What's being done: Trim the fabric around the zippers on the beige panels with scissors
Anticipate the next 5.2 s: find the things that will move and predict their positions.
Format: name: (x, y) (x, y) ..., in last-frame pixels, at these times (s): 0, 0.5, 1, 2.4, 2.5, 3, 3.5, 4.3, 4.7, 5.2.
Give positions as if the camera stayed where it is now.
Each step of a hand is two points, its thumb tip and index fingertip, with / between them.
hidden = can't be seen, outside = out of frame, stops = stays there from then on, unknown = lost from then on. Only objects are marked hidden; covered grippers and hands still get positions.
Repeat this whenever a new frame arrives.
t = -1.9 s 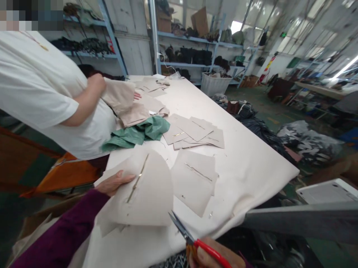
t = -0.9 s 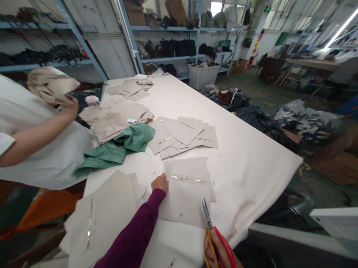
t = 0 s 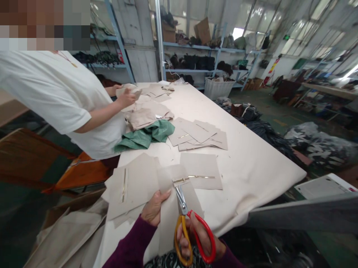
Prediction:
red and yellow handled scissors: (185, 214) (179, 218) (179, 222) (200, 220) (208, 220) (212, 223) (205, 204) stops
beige zippered panel: (176, 205) (169, 203) (176, 205) (174, 214) (177, 214) (184, 215) (173, 214) (174, 213) (175, 214) (176, 217)
left hand: (174, 191)/(174, 188) (172, 200)/(174, 190) (172, 209)/(175, 195) (150, 209)/(150, 213) (150, 202)/(151, 203) (185, 192)/(184, 185) (182, 188)/(182, 184) (185, 193)/(186, 185) (188, 194)/(189, 188) (191, 198)/(192, 192)
right hand: (194, 212)/(179, 237) (185, 221)/(169, 244) (184, 224)/(173, 252) (199, 222)/(196, 235) (206, 223)/(203, 236) (209, 225)/(211, 243) (202, 215)/(209, 206) (202, 216)/(213, 209) (204, 217)/(215, 210) (204, 214)/(215, 207)

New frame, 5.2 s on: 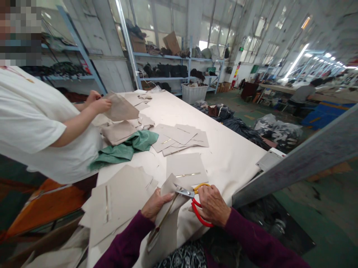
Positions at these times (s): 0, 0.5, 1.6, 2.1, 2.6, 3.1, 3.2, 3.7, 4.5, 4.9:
red and yellow handled scissors: (193, 196) (191, 198) (207, 199) (206, 199) (210, 206) (208, 209) (204, 207) (184, 212) (171, 219) (170, 212)
beige zippered panel: (167, 217) (168, 217) (113, 208) stops
beige zippered panel: (186, 167) (186, 167) hidden (184, 183) (175, 179) (177, 180) (180, 182) (167, 201) (162, 199) (163, 198)
right hand: (190, 204)/(200, 196) (189, 204)/(197, 200) (205, 202)/(208, 209) (203, 200)/(207, 209) (206, 208)/(209, 220) (204, 212)/(206, 225) (199, 213)/(203, 224) (179, 220)/(185, 225) (177, 219)/(169, 249) (176, 210)/(165, 238)

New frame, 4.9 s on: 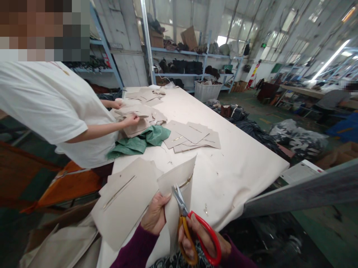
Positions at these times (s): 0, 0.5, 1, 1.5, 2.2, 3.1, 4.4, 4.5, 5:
red and yellow handled scissors: (185, 214) (187, 214) (189, 210) (189, 210) (182, 222) (205, 207) (208, 191) (209, 191) (210, 194)
beige zippered panel: (176, 197) (176, 198) (182, 194) (180, 198) (183, 197) (185, 207) stops
left hand: (175, 195)/(175, 182) (175, 193)/(174, 181) (177, 194)/(179, 183) (178, 194)/(179, 183) (171, 192)/(172, 191) (188, 183)/(186, 181) (193, 188)/(194, 187) stops
right hand: (192, 213)/(180, 239) (198, 213)/(181, 244) (192, 215)/(182, 231) (189, 217)/(189, 234) (184, 228)/(186, 250) (204, 210)/(207, 214) (205, 199)/(212, 193) (205, 199)/(213, 193) (206, 203)/(214, 195)

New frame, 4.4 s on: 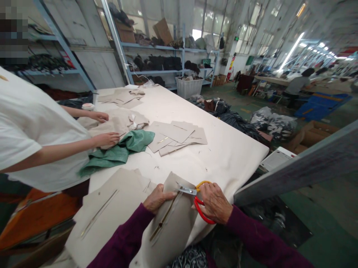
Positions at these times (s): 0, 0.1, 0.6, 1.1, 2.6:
red and yellow handled scissors: (196, 193) (196, 193) (198, 196) (198, 196) (203, 184)
left hand: (178, 194)/(180, 192) (178, 194)/(181, 192) (179, 195)/(181, 192) (179, 193)/(181, 191) (172, 191)/(174, 188)
right hand: (193, 203)/(200, 194) (194, 203)/(201, 194) (194, 207)/(202, 196) (194, 207)/(203, 197) (199, 191)/(205, 190)

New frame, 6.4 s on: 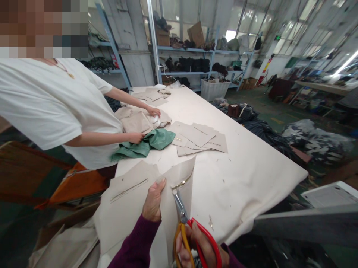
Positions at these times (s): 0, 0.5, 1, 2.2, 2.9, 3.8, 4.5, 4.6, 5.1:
red and yellow handled scissors: (184, 219) (185, 218) (186, 220) (181, 238) (219, 221) (211, 206) (216, 207) (216, 206) (231, 187)
beige zippered panel: (177, 197) (182, 200) (183, 205) (192, 207) (201, 216) (187, 217) (195, 224) (197, 222) (215, 229)
left hand: (170, 178)/(171, 173) (175, 185)/(175, 181) (174, 187)/(174, 182) (169, 189)/(170, 185) (194, 188)/(193, 187) (189, 194)/(192, 190) (191, 197)/(195, 193) (191, 195)/(194, 190) (201, 207)/(204, 209)
right hand: (192, 220)/(178, 252) (191, 221)/(178, 246) (189, 223)/(186, 246) (181, 258)/(191, 266) (218, 225)/(221, 230) (209, 218)/(216, 210) (211, 217)/(220, 209) (214, 217)/(222, 208) (219, 201)/(220, 197)

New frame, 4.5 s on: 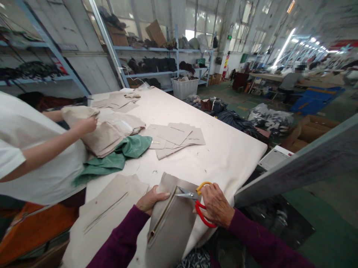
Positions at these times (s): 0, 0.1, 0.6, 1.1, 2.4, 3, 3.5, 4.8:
red and yellow handled scissors: (197, 197) (197, 195) (203, 174) (193, 177) (194, 197) (197, 201) (196, 202) hidden
beige zippered panel: (172, 218) (174, 216) (182, 214) (179, 224) (183, 221) (184, 223) (182, 223) (124, 195)
left hand: (170, 195)/(175, 190) (170, 193)/(174, 187) (180, 201)/(184, 202) (170, 202)/(175, 193) (171, 199)/(174, 194) (173, 201)/(176, 195) (173, 202)/(176, 197) (117, 176)/(120, 176)
right hand: (194, 207)/(201, 197) (196, 206)/(203, 196) (193, 190)/(195, 186) (186, 185)/(189, 189) (190, 212)/(199, 196) (192, 216)/(203, 203) (191, 216)/(201, 204) unknown

